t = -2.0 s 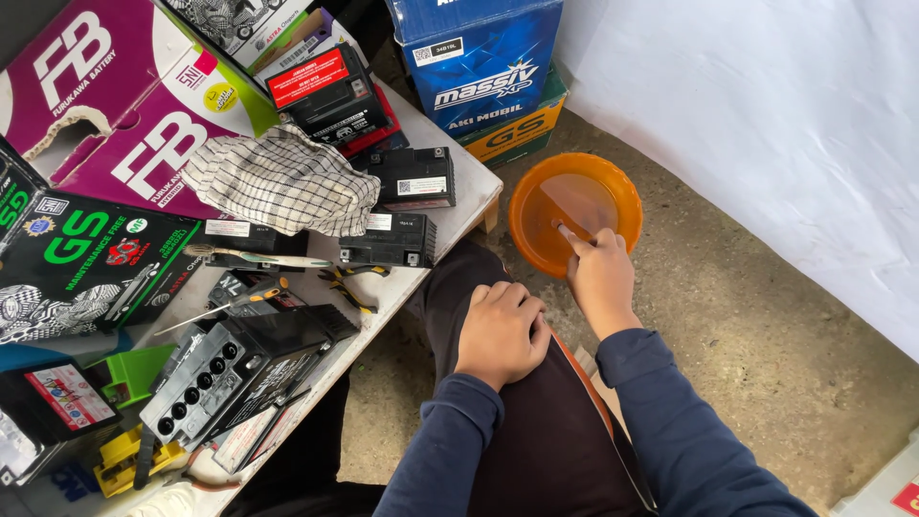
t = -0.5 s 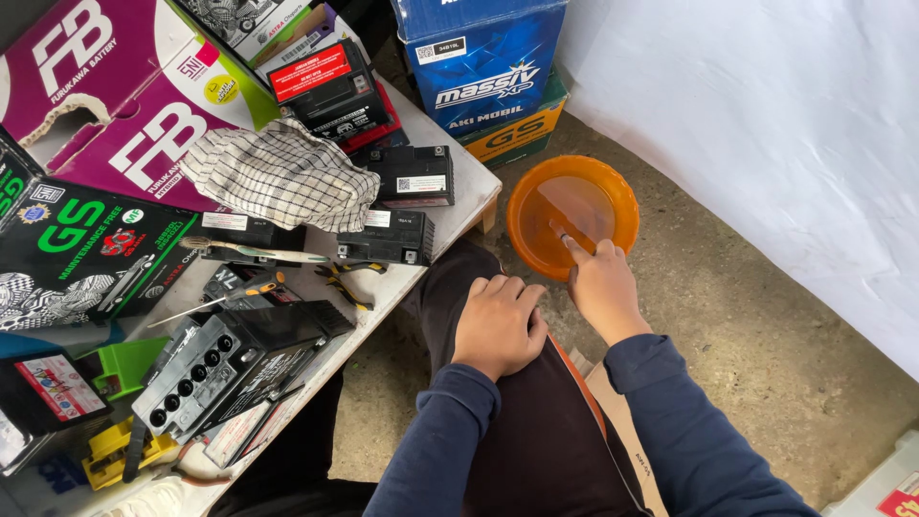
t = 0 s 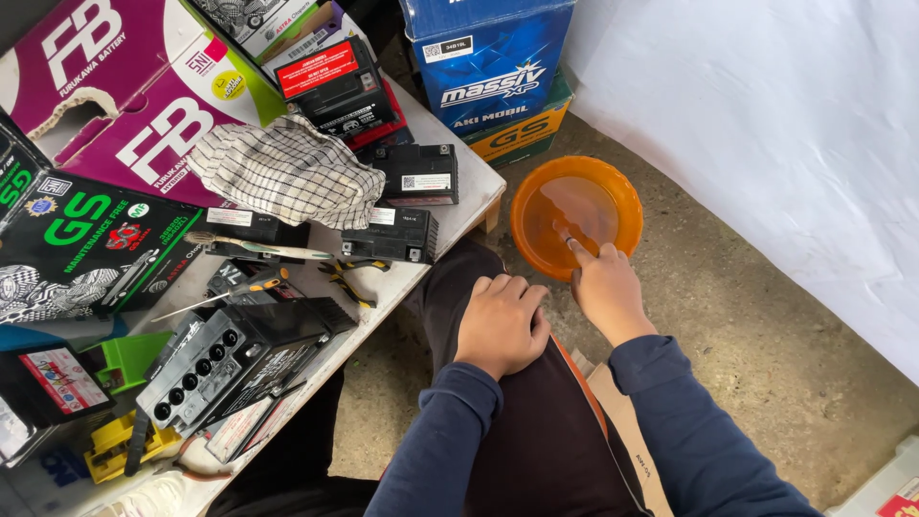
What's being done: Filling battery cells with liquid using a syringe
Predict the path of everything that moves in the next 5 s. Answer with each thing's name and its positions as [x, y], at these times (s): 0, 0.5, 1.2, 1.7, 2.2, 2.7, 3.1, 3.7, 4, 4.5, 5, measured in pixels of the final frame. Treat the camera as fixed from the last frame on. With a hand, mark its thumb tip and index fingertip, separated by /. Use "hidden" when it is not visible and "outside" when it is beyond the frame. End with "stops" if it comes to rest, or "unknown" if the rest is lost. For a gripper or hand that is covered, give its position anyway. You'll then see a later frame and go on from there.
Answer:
clear plastic syringe: [567, 240] [568, 241] [579, 241] [582, 238] [576, 235] [526, 238] [388, 370] [322, 439] [312, 444] [235, 426] [140, 355]
left hand: [539, 311]/[543, 292] [539, 311]/[543, 293] [536, 310]/[540, 298] [534, 310]/[536, 302] [532, 311]/[536, 303] [489, 307]/[500, 286] [407, 372]/[390, 349] [334, 440]/[319, 434] [312, 463]/[294, 454] [233, 485]/[190, 483] [118, 432]/[89, 413]
right hand: [580, 270]/[573, 244] [579, 272]/[572, 247] [589, 229]/[588, 231] [594, 228]/[593, 224] [582, 231]/[584, 225] [550, 243]/[544, 236] [413, 376]/[402, 364] [325, 464]/[295, 389] [305, 473]/[280, 396] [241, 448]/[202, 425] [149, 371]/[104, 343]

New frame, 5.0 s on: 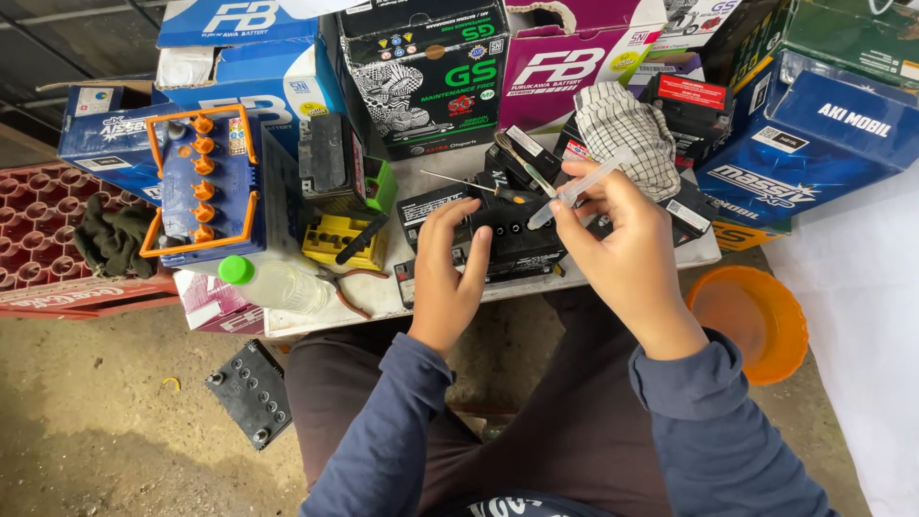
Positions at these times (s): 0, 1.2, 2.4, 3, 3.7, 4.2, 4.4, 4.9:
clear plastic syringe: [573, 191] [549, 188] stops
left hand: [483, 229]/[476, 202] [481, 233]/[485, 207] [477, 225]/[493, 209] stops
right hand: [558, 205]/[565, 168] [544, 207]/[532, 183] [541, 219]/[556, 147] [542, 218]/[564, 147] [545, 216]/[558, 148] stops

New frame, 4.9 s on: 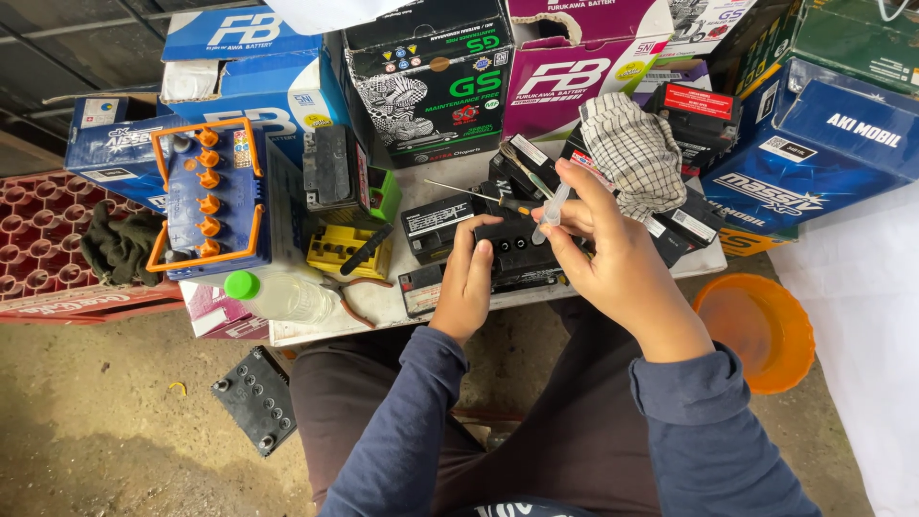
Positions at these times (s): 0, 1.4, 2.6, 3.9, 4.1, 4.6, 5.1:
clear plastic syringe: [553, 210] [551, 215] [551, 214] [582, 200] [588, 199] [605, 195] [613, 195]
black battery with six open cells: [518, 248] [518, 248] [524, 248] [534, 234] [540, 232] [552, 229] [558, 228]
left hand: [483, 241]/[498, 224] [481, 241]/[497, 223] [531, 288]/[493, 213] [535, 271]/[511, 204] [535, 269]/[515, 204] [540, 267]/[527, 198] [542, 268]/[533, 194]
right hand: [552, 233]/[560, 167] [590, 241]/[564, 175] [553, 232]/[555, 180] [583, 214]/[613, 157] [590, 213]/[623, 158] [607, 211]/[650, 153] [615, 209]/[660, 155]

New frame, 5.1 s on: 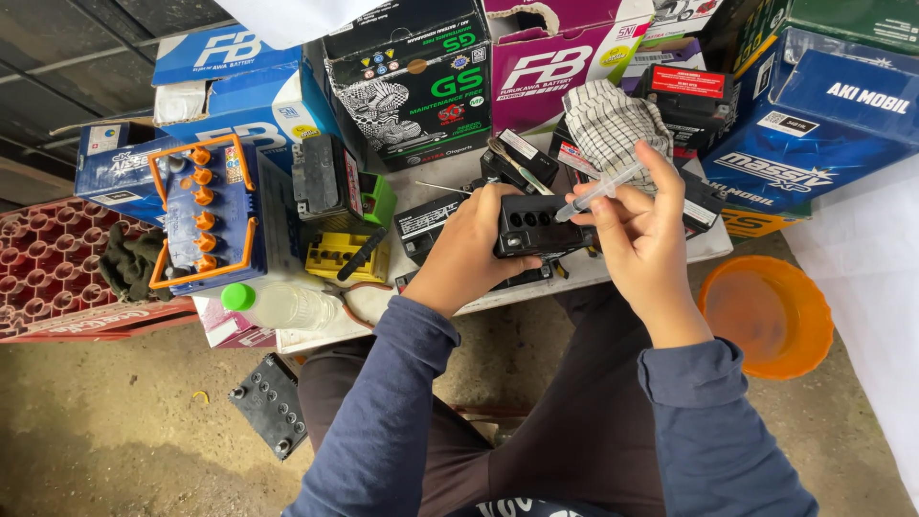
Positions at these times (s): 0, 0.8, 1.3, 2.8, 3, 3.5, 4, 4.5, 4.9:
clear plastic syringe: [599, 190] [593, 190] [590, 190] [587, 193] [586, 195] [587, 195] [599, 207] [706, 259] [778, 321]
black battery with six open cells: [549, 225] [546, 226] [547, 226] [549, 225] [548, 226] [548, 225] [545, 231] [526, 234] [509, 236]
left hand: [535, 266]/[520, 193] [535, 266]/[518, 193] [535, 267]/[517, 194] [534, 268]/[518, 195] [535, 267]/[518, 194] [533, 267]/[518, 193] [534, 270]/[518, 198] [525, 274]/[497, 213] [514, 271]/[478, 216]
right hand: [602, 203]/[644, 145] [598, 201]/[629, 143] [597, 200]/[624, 145] [598, 199]/[609, 153] [597, 197]/[608, 154] [595, 201]/[608, 162] [611, 213]/[629, 175] [721, 268]/[744, 266] [783, 316]/[800, 314]

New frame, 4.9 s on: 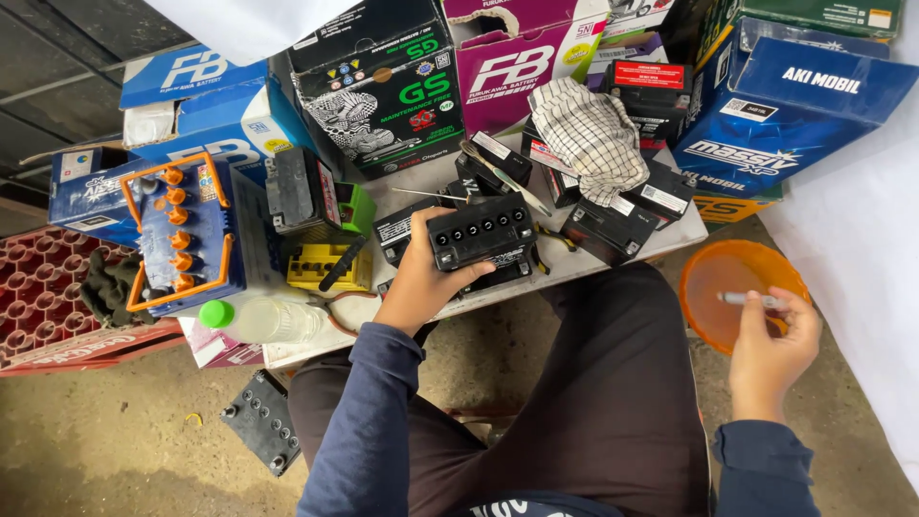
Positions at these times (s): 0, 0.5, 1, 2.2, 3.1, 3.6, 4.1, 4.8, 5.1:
clear plastic syringe: [752, 300] [768, 309] [774, 297] [517, 194] [511, 199] [505, 196] [506, 193] [577, 169] [617, 209]
right hand: [757, 295]/[773, 292] [763, 315]/[778, 305] [784, 299]/[815, 285] [523, 199]/[507, 160] [515, 194]/[494, 183] [506, 188]/[496, 183] [503, 185]/[504, 185] [600, 167]/[599, 135] [652, 206]/[652, 182]

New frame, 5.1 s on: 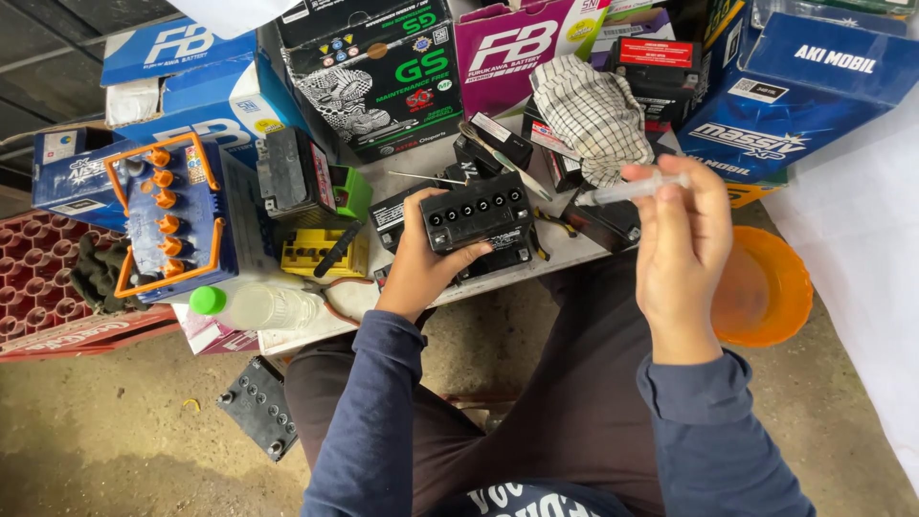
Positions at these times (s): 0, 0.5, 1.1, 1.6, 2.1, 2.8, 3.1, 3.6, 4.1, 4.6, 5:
clear plastic syringe: [630, 190] [771, 271] [743, 301] [766, 297] [751, 287] [745, 285] [741, 290] [739, 292] [742, 290] [735, 298] [735, 296]
left hand: [484, 245]/[439, 195] [489, 245]/[447, 194] [491, 254]/[422, 195] [482, 289]/[431, 264] [532, 327]/[507, 296] [613, 352]/[624, 327] [654, 347]/[672, 327] [657, 350]/[674, 342] stops
right hand: [668, 187]/[668, 161] [795, 274]/[799, 265] [746, 301]/[752, 297] [772, 299]/[770, 288] [775, 288]/[765, 282] [756, 283]/[754, 277] [747, 285]/[751, 279] [730, 288]/[736, 285] [740, 291]/[744, 287] [739, 313]/[744, 307] [742, 315]/[741, 306]

